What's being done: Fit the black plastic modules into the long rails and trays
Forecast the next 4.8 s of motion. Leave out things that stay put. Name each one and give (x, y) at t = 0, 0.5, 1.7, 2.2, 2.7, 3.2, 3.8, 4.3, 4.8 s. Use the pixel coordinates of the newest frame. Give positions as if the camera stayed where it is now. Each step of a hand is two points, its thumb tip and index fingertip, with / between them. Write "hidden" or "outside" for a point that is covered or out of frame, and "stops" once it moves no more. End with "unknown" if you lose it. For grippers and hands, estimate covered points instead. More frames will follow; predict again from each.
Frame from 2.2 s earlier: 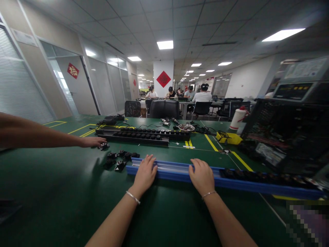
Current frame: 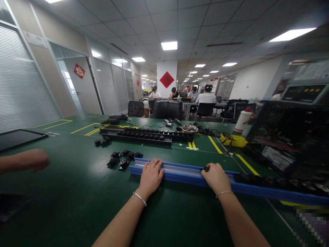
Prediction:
black plastic socket module: (207, 169) (201, 169) (189, 169) (185, 169) (179, 168) (173, 167) (165, 166) (156, 164) (147, 163)
left hand: (163, 169)/(163, 162) (163, 169)/(163, 162) (163, 169)/(163, 163) (172, 170)/(170, 162) (181, 172)/(179, 165) (174, 170)/(173, 164) (164, 169)/(165, 163) (154, 167)/(156, 161) (146, 166)/(149, 160)
right hand: (204, 169)/(206, 168) (198, 168)/(201, 166) (188, 169)/(188, 165) (186, 171)/(185, 166) (192, 169)/(190, 166) stops

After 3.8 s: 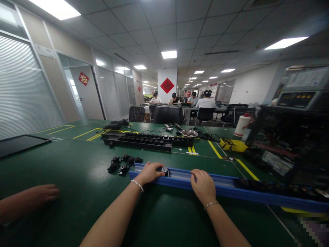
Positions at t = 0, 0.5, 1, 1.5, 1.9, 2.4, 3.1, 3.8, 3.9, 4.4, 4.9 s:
black plastic socket module: (164, 171) (155, 169) (147, 168) (140, 168) (135, 167) (127, 164) hidden hidden hidden hidden hidden
black plastic socket module: (241, 184) (241, 184) (241, 184) (241, 184) (241, 184) (241, 184) (241, 184) (239, 181) (239, 181) (224, 180) (214, 179)
left hand: (164, 174)/(164, 168) (154, 172)/(155, 166) (145, 171)/(148, 165) (139, 171)/(142, 165) (135, 169)/(137, 163) (127, 167)/(128, 163) (126, 168)/(128, 159) (169, 175)/(169, 168) (168, 175)/(168, 168) (164, 175)/(165, 169) (162, 174)/(164, 169)
right hand: (194, 176)/(190, 173) (194, 175)/(190, 173) (194, 176)/(190, 173) (194, 175)/(191, 173) (194, 176)/(191, 173) (194, 175)/(191, 173) (194, 176)/(191, 174) (236, 180)/(238, 176) (235, 180)/(237, 176) (219, 178)/(222, 175) (210, 178)/(213, 174)

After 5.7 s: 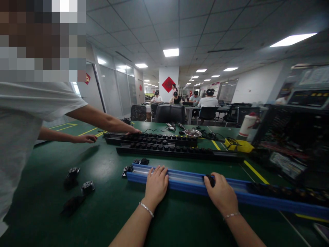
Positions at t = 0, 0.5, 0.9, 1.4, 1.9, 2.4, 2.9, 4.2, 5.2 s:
black plastic socket module: (211, 180) (198, 179) (189, 177) (188, 176) (180, 176) (163, 174) (150, 171) (132, 168) (116, 170)
left hand: (167, 176)/(169, 170) (175, 180)/(176, 172) (186, 183)/(183, 172) (188, 179)/(186, 173) (179, 178)/(178, 172) (160, 175)/(162, 169) (148, 173)/(151, 167) (131, 168)/(133, 163) (114, 170)/(114, 167)
right hand: (207, 177)/(211, 176) (199, 179)/(199, 176) (194, 183)/(191, 176) (194, 184)/(191, 179) (192, 186)/(192, 185) stops

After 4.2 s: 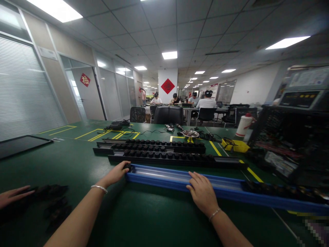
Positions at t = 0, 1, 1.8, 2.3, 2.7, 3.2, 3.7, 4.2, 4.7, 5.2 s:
black plastic socket module: (130, 167) (114, 170) (110, 171) (110, 171) (110, 171) hidden hidden hidden hidden hidden
black plastic socket module: (249, 187) (249, 187) (244, 182) (247, 183) (243, 181) (229, 179) (215, 177) (206, 177) (198, 177) (192, 177)
left hand: (129, 168)/(131, 163) (113, 170)/(113, 168) (169, 178)/(169, 170) (170, 179)/(169, 170) (170, 179)/(169, 170) (170, 179)/(169, 170) (169, 179)/(169, 170) (170, 178)/(169, 170) (169, 179)/(169, 170) (174, 178)/(173, 170)
right hand: (189, 185)/(188, 185) (189, 185)/(189, 185) (237, 179)/(240, 178) (246, 182)/(247, 177) (241, 180)/(243, 178) (226, 178)/(229, 176) (214, 177)/(216, 174) (203, 176)/(206, 172) (195, 176)/(198, 172) (189, 177)/(191, 172)

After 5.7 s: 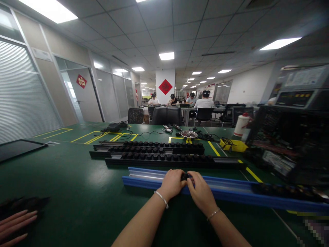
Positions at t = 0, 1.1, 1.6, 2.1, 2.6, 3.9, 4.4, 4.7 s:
black plastic socket module: (185, 176) (170, 177) (161, 176) (148, 174) (134, 171) (109, 173) (107, 176) (107, 176)
black plastic socket module: (259, 189) (259, 189) (259, 189) (259, 189) (259, 189) (263, 187) (258, 186) (250, 184)
left hand: (187, 182)/(185, 176) (170, 180)/(171, 174) (159, 178)/(161, 172) (146, 176)/(149, 170) (133, 174)/(136, 168) (108, 172)/(108, 164) (167, 183)/(166, 173) (166, 183)/(165, 173)
right hand: (190, 179)/(187, 173) (197, 180)/(194, 177) (197, 180)/(194, 176) (197, 180)/(194, 176) (197, 180)/(195, 176) (259, 186)/(264, 179) (255, 184)/(258, 183) (246, 182)/(251, 181)

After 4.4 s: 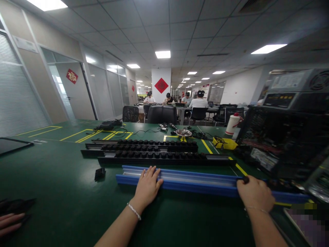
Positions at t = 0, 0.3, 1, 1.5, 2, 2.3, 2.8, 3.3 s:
black plastic socket module: (246, 180) (239, 179) (218, 176) (203, 176) (191, 175) (186, 176) (179, 176) (165, 175)
left hand: (162, 180)/(161, 171) (161, 180)/(160, 170) (161, 180)/(160, 171) (161, 180)/(160, 171) (165, 179)/(162, 170) (179, 180)/(175, 171) (182, 179)/(180, 172) (166, 176)/(167, 171)
right hand: (243, 179)/(246, 178) (236, 178)/(240, 176) (215, 176)/(218, 171) (200, 175)/(203, 171) (187, 175)/(190, 171) (186, 174)/(187, 172) (193, 175)/(192, 171) (195, 176)/(192, 173)

